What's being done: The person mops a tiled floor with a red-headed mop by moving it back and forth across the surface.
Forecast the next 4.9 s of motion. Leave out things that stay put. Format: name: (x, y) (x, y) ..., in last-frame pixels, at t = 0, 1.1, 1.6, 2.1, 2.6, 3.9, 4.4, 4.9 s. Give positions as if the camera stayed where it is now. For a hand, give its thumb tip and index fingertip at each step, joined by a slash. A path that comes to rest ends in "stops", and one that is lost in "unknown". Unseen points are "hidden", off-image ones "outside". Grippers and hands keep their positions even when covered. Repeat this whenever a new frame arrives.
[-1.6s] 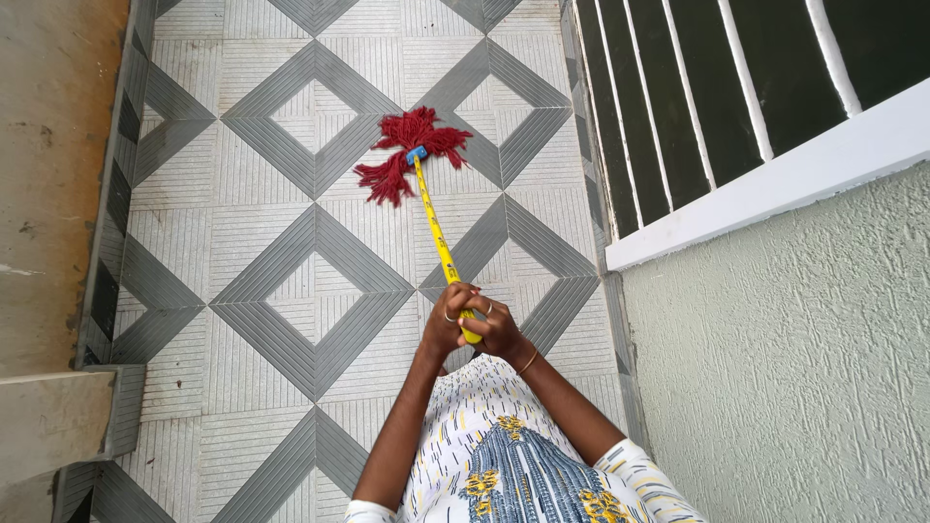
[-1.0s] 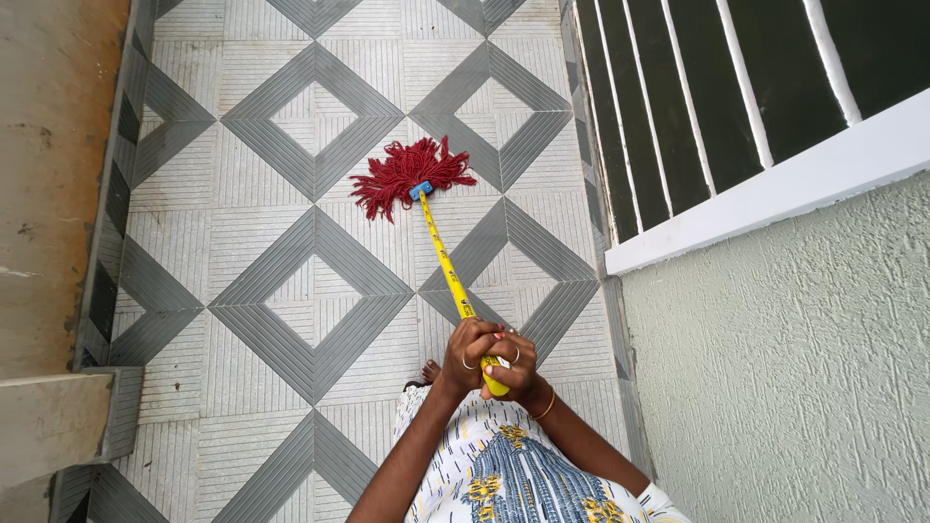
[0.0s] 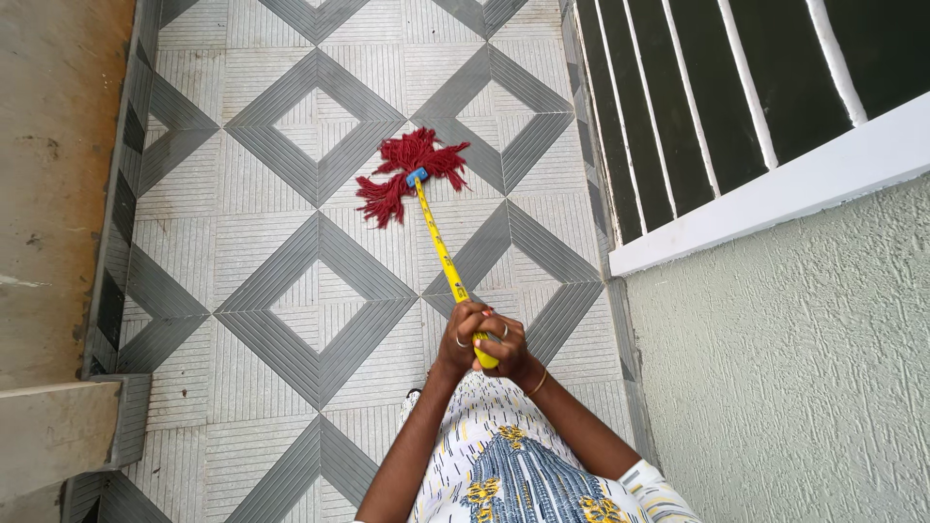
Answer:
red string mop with yellow handle: (436, 237) (431, 224) (443, 275) (430, 225) (443, 267) (434, 226) (443, 254) (434, 223)
left hand: (496, 338)/(480, 316) (492, 321)/(473, 293) (508, 367)/(491, 352) (486, 321)/(470, 296) (508, 365)/(492, 348) (492, 325)/(477, 299) (508, 346)/(492, 327) (490, 331)/(478, 302)
right hand: (471, 369)/(479, 343) (453, 340)/(466, 319) (477, 421)/(488, 389) (453, 346)/(461, 322) (484, 415)/(487, 375) (463, 349)/(469, 320) (480, 394)/(484, 353) (459, 352)/(465, 322)

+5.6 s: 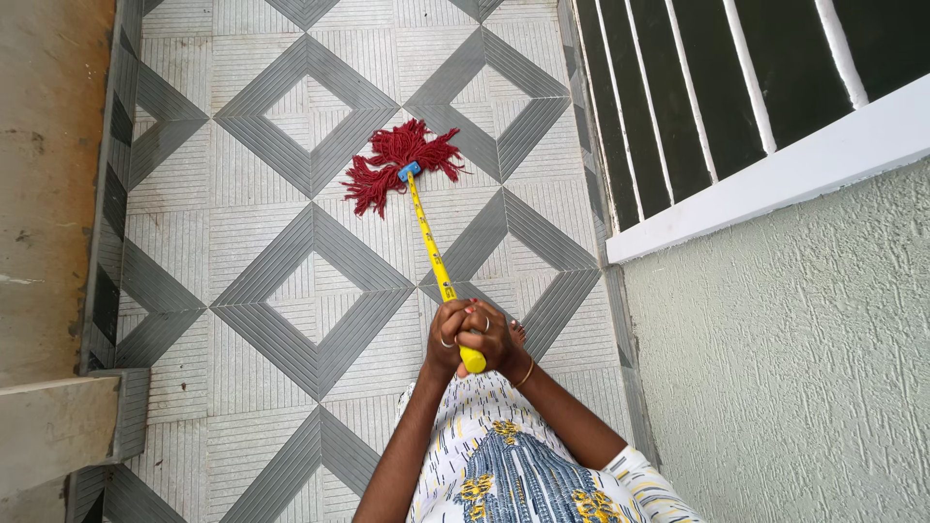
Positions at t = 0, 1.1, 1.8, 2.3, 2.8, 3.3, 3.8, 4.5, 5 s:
red string mop with yellow handle: (429, 238) (429, 230) (444, 262) (433, 226) (441, 261) (432, 225) (437, 253) (446, 263) (430, 226)
left hand: (485, 329)/(464, 314) (482, 325)/(465, 302) (508, 365)/(491, 336) (493, 318)/(477, 290) (500, 359)/(482, 336) (493, 312)/(473, 285) (491, 344)/(477, 325) (515, 337)/(492, 321) (483, 311)/(466, 289)
right hand: (458, 376)/(461, 337) (457, 360)/(461, 326) (480, 410)/(482, 366) (460, 349)/(467, 316) (474, 405)/(476, 363) (456, 342)/(464, 308) (466, 392)/(469, 352) (478, 381)/(485, 345) (456, 343)/(463, 311)

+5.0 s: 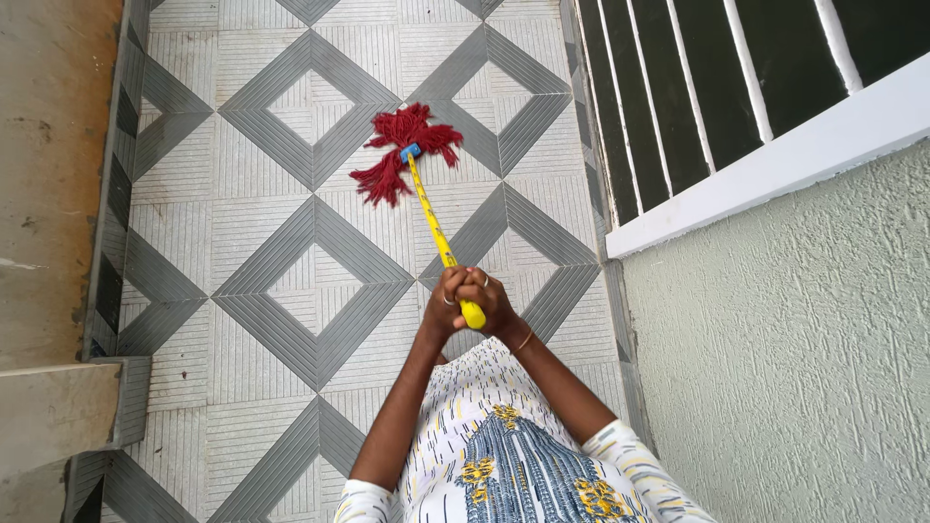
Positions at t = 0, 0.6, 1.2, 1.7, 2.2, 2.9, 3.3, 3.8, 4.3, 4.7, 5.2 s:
red string mop with yellow handle: (430, 214) (443, 243) (419, 195) (427, 241) (415, 196) (431, 231) (424, 198) (435, 239) (428, 200) (438, 235) (422, 198)
left hand: (482, 299)/(464, 276) (506, 347)/(490, 323) (456, 298)/(454, 269) (478, 353)/(474, 320) (456, 290)/(450, 266) (485, 331)/(471, 310) (479, 293)/(463, 269) (492, 337)/(480, 320) (477, 290)/(463, 267) (498, 310)/(482, 292) (470, 296)/(457, 276)
right hand: (453, 328)/(460, 297) (482, 388)/(490, 353) (439, 312)/(444, 291) (444, 375)/(457, 344) (431, 312)/(437, 283) (455, 368)/(460, 328) (445, 311)/(453, 288) (463, 380)/(468, 341) (442, 308)/(454, 285) (464, 354)/(475, 315) (438, 321)/(449, 293)

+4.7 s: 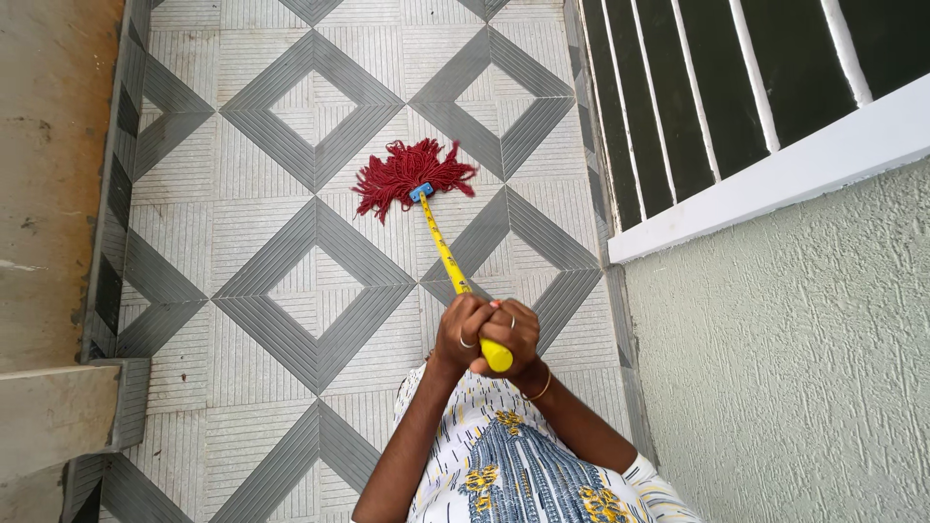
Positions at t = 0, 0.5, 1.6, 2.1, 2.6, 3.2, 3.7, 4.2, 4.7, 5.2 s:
red string mop with yellow handle: (443, 248) (427, 207) (430, 215) (434, 256) (418, 203) (432, 254) (413, 197) (426, 244) (410, 193) (409, 206)
left hand: (503, 323)/(487, 305) (474, 306)/(460, 285) (484, 323)/(472, 292) (482, 339)/(471, 328) (460, 302)/(453, 276) (484, 343)/(477, 323) (460, 298)/(454, 280) (490, 340)/(476, 323) (464, 302)/(462, 276) (459, 306)/(458, 289)
right hand: (470, 370)/(481, 330) (441, 332)/(453, 303) (449, 336)/(462, 315) (446, 386)/(462, 359) (433, 318)/(445, 301) (455, 360)/(466, 354) (432, 314)/(446, 299) (448, 365)/(464, 352) (442, 314)/(453, 304) (424, 343)/(444, 342)

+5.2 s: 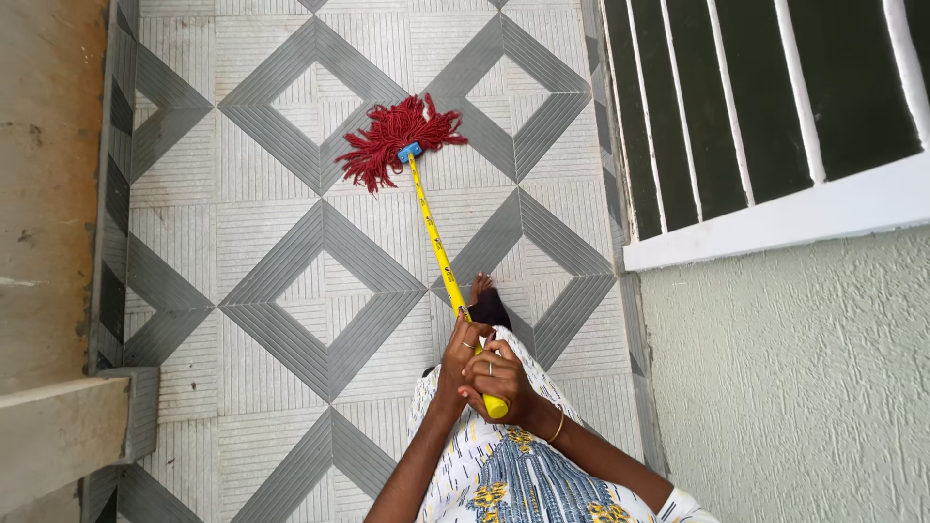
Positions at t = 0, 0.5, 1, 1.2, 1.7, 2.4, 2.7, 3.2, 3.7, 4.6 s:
red string mop with yellow handle: (436, 241) (412, 96) (400, 72) (374, 7) outside outside outside outside outside outside
left hand: (488, 345)/(488, 326) (468, 190)/(465, 184) (463, 161)/(455, 167) (439, 107)/(429, 113) outside outside outside outside outside outside
right hand: (457, 394)/(477, 390) (438, 219)/(451, 215) (421, 192)/(436, 185) (397, 126)/(406, 121) outside outside outside outside outside outside

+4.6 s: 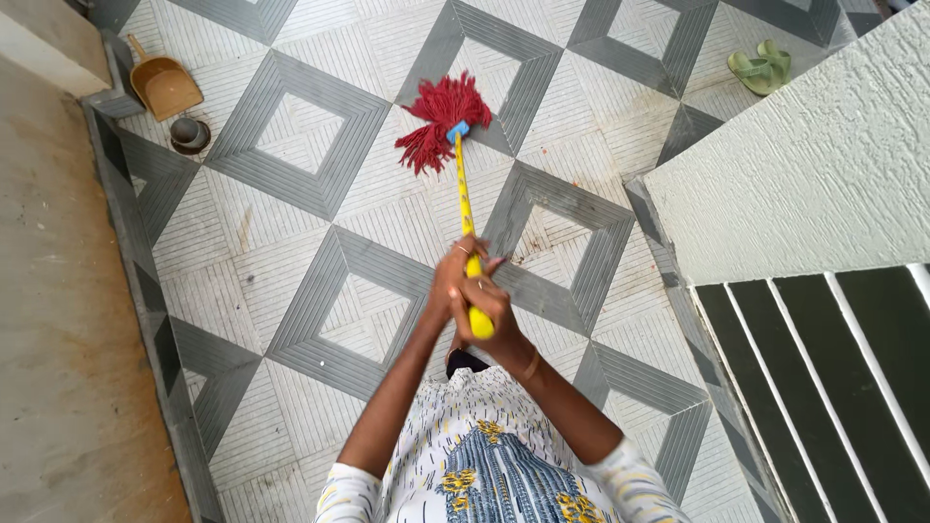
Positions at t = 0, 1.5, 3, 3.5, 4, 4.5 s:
red string mop with yellow handle: (465, 200) (472, 16) outside outside outside outside
left hand: (484, 259)/(480, 247) (503, 106)/(493, 104) outside outside outside outside
right hand: (455, 292)/(463, 301) (469, 99)/(468, 106) outside outside outside outside

